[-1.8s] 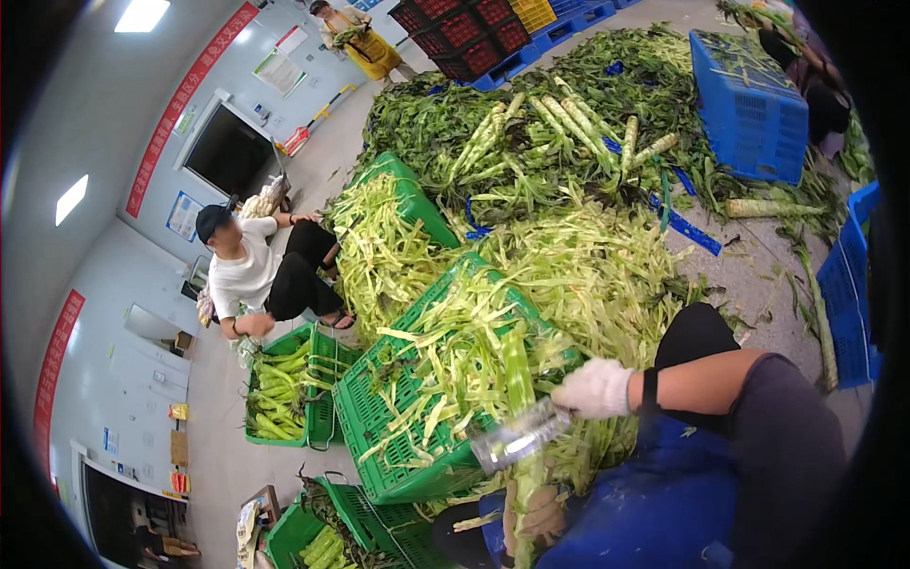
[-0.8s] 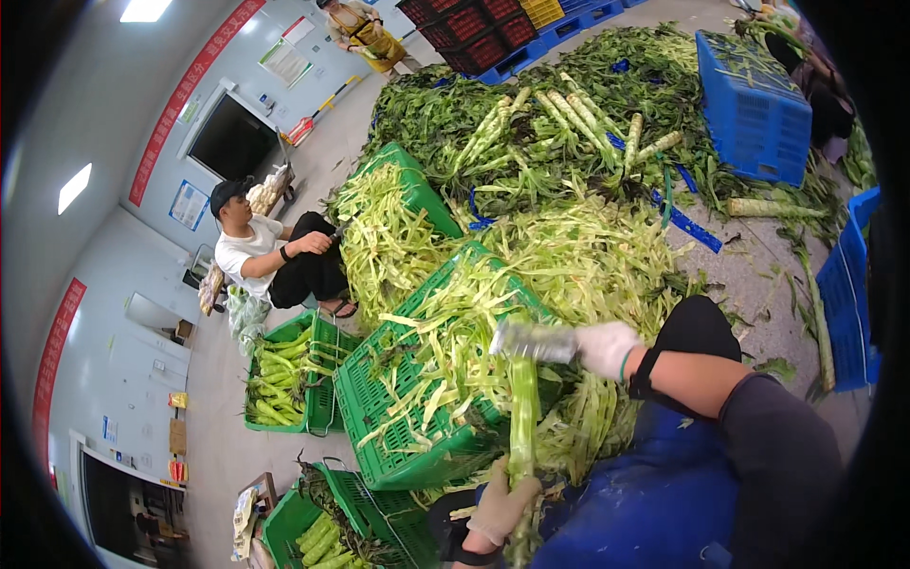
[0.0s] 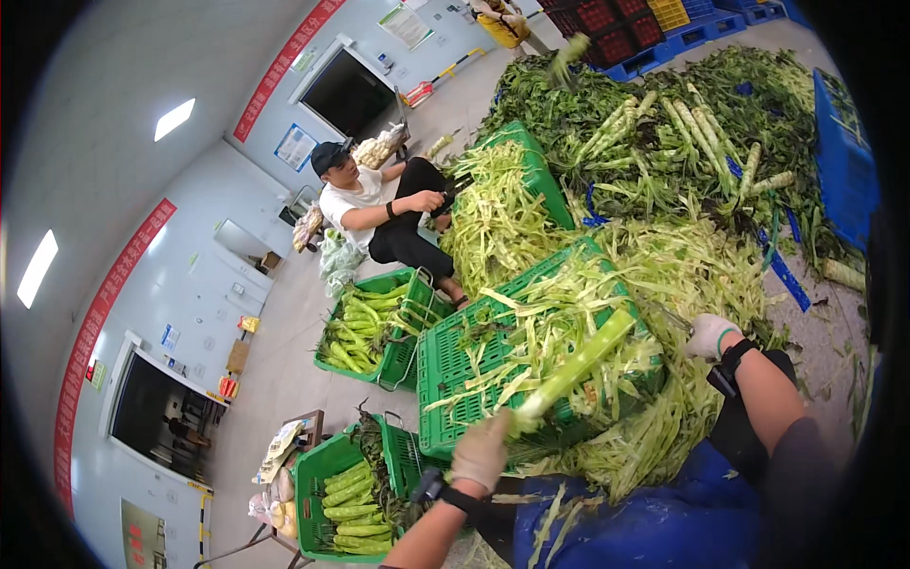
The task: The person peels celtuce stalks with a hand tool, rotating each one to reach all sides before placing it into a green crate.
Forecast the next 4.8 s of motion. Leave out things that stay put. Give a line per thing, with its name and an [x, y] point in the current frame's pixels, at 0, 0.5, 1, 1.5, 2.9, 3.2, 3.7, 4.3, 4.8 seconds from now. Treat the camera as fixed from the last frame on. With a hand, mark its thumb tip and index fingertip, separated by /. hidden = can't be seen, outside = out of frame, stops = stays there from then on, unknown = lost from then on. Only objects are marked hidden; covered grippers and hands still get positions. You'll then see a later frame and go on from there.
metal peeling knife: [674, 320] [631, 318] [602, 318] [628, 299] [607, 374] [629, 301] [613, 359] [621, 340] [624, 293]
celtuce stalk: [547, 394] [529, 368] [559, 356] [561, 352] [607, 375] [618, 387] [616, 384] [622, 390] [620, 401]
left hand: [504, 447]/[503, 412] [586, 351]/[566, 320] [585, 353]/[568, 321] [592, 356]/[595, 320] [623, 498]/[595, 462] [615, 514]/[605, 478] [615, 504]/[613, 481] [625, 494]/[624, 481] [610, 489]/[633, 484]
right hand: [689, 349]/[701, 348] [664, 358]/[670, 352] [643, 356]/[643, 349] [658, 350]/[659, 343] [663, 357]/[661, 355] [676, 318]/[670, 315] [669, 352]/[661, 350] [674, 339]/[672, 339] [668, 310]/[665, 307]

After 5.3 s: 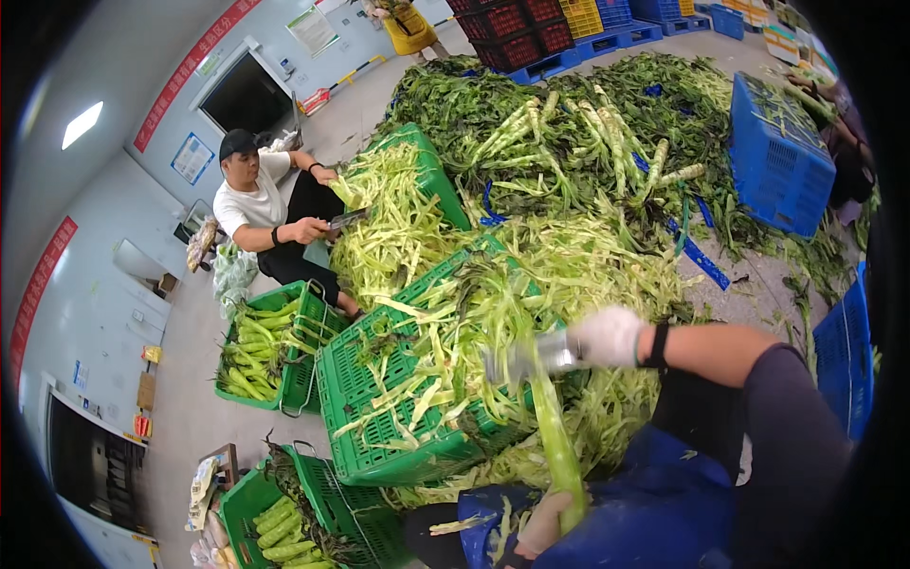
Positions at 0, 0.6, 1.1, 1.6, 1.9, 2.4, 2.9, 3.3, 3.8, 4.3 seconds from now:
metal peeling knife: [532, 357] [537, 375] [536, 328] [534, 304] [531, 377] [527, 384] [529, 347] [560, 272] [581, 268] [597, 265]
celtuce stalk: [545, 400] [544, 415] [548, 408] [543, 406] [537, 410] [539, 414] [542, 418] [525, 403] [424, 436] hidden
left hand: [565, 495]/[582, 481] [560, 492]/[582, 478] [542, 479]/[575, 473] [535, 480]/[574, 474] [530, 480]/[573, 477] [528, 477]/[570, 479] [528, 477]/[571, 481] [505, 478]/[544, 461] [396, 516]/[379, 491] [291, 504]/[270, 493]
right hand: [587, 356]/[563, 352] [599, 350]/[592, 349] [588, 326]/[588, 322] [585, 310]/[576, 307] [587, 348]/[574, 347] [585, 358]/[574, 356] [580, 321]/[573, 318] [577, 325]/[582, 324] [619, 301]/[622, 299] [610, 307]/[608, 302]

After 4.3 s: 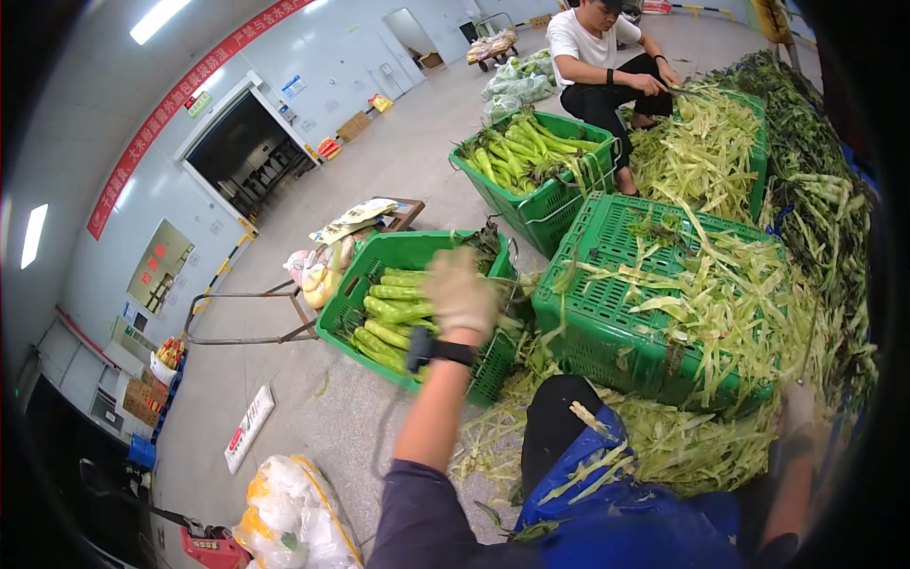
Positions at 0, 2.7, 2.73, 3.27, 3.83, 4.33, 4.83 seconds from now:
metal peeling knife: [809, 349] [776, 448] [783, 446] hidden [749, 368] [779, 326] [799, 333]
celtuce stalk: hidden [729, 531] [731, 529] [782, 377] [719, 381] [726, 411] [714, 410]
left hand: [476, 281]/[468, 257] [794, 433]/[805, 442] [793, 435]/[804, 441] [806, 375]/[802, 378] [688, 420]/[685, 429] [655, 471]/[673, 456] [619, 480]/[632, 475]
right hand: [788, 387]/[790, 383] [752, 530]/[746, 514] [748, 532]/[742, 517] unknown

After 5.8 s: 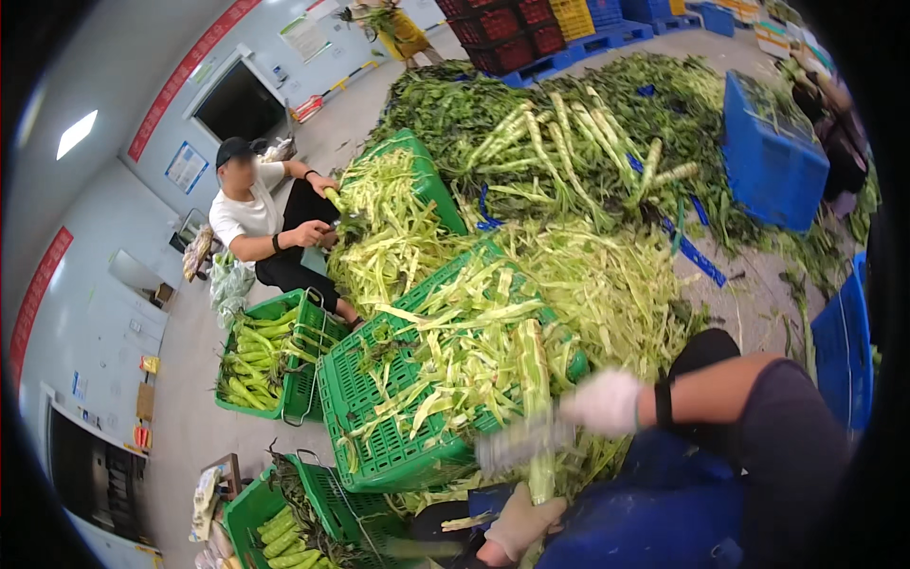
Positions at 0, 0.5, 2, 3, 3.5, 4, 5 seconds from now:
metal peeling knife: [523, 442] [574, 296] [540, 406] [547, 329] [558, 308] [558, 319] [529, 379]
celtuce stalk: [539, 427] [563, 424] [560, 433] [537, 435] [536, 432] [538, 434] [527, 439]
left hand: [562, 498]/[556, 492] [575, 505]/[580, 497] [561, 500]/[573, 491] [527, 487]/[547, 475] [536, 505]/[538, 483] [519, 474]/[556, 458] [520, 488]/[552, 501]
right hand: [587, 412]/[582, 410] [625, 335]/[618, 334] [606, 396]/[606, 390] [610, 334]/[602, 327] [605, 329]/[607, 325] [608, 327]/[608, 326] [596, 380]/[596, 377]

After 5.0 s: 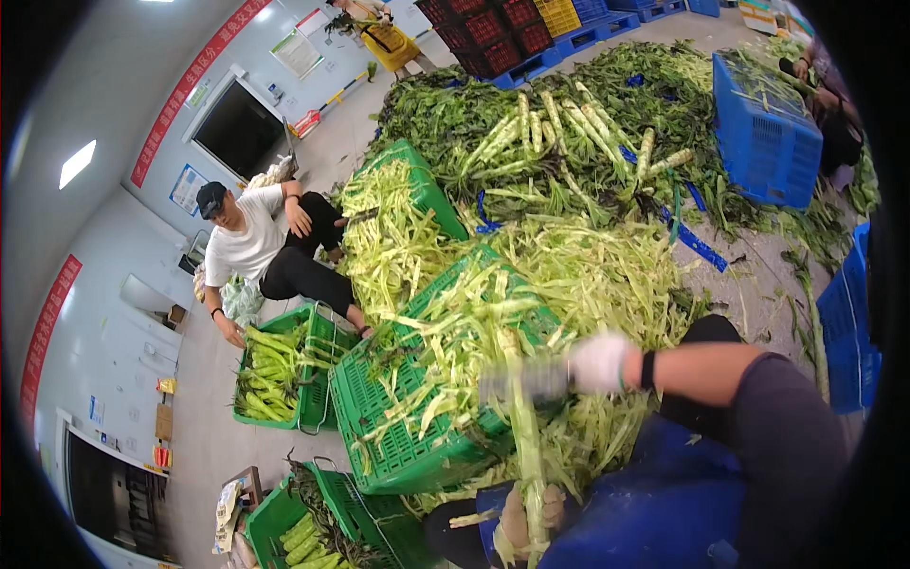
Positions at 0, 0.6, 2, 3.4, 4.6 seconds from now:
metal peeling knife: [523, 381] [562, 284] [580, 285] [528, 339] [550, 315]
celtuce stalk: [526, 438] [549, 427] [548, 431] [524, 445] [480, 412]
left hand: [523, 486]/[555, 496] [536, 482]/[573, 484] [547, 479]/[569, 490] [515, 492]/[524, 500] [526, 378]/[500, 357]
right hand: [588, 377]/[588, 374] [607, 300]/[606, 296] [621, 303]/[619, 298] [582, 347]/[583, 347] [588, 352]/[591, 347]

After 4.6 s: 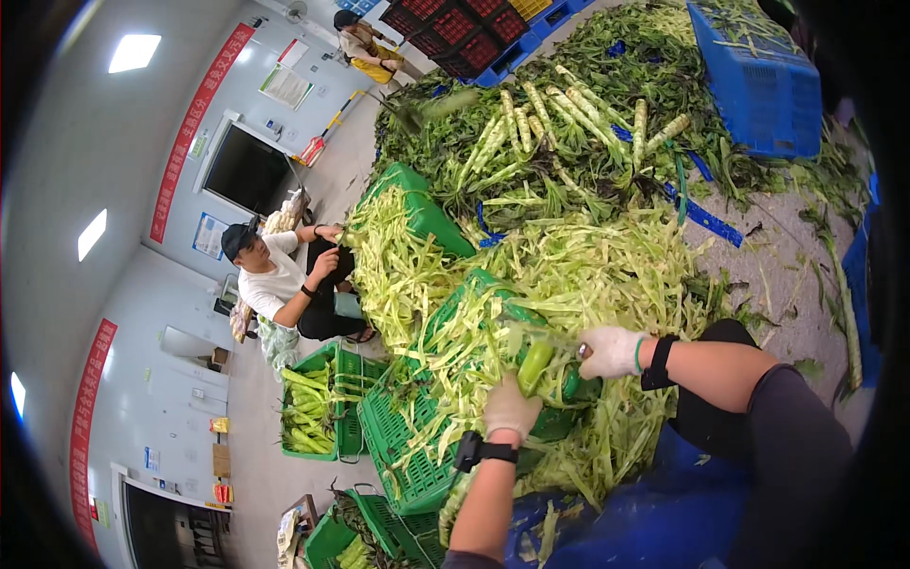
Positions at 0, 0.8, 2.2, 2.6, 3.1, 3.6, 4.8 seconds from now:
metal peeling knife: [547, 337] [516, 336] [573, 316] [552, 341] [549, 415] [533, 376] [554, 441]
celtuce stalk: [493, 434] [497, 422] [481, 370] [493, 378] [538, 375] [543, 381] [549, 393]
left hand: [536, 397]/[509, 377] [529, 417]/[514, 388] [517, 432]/[524, 406] [551, 437]/[548, 426] [586, 483]/[571, 465] [587, 477]/[557, 451] [586, 489]/[597, 470]
right hand: [589, 371]/[594, 363] [572, 368]/[562, 357] [594, 378]/[601, 371] [587, 394]/[596, 384] [599, 378]/[595, 379] [582, 357]/[577, 359] [603, 396]/[595, 399]

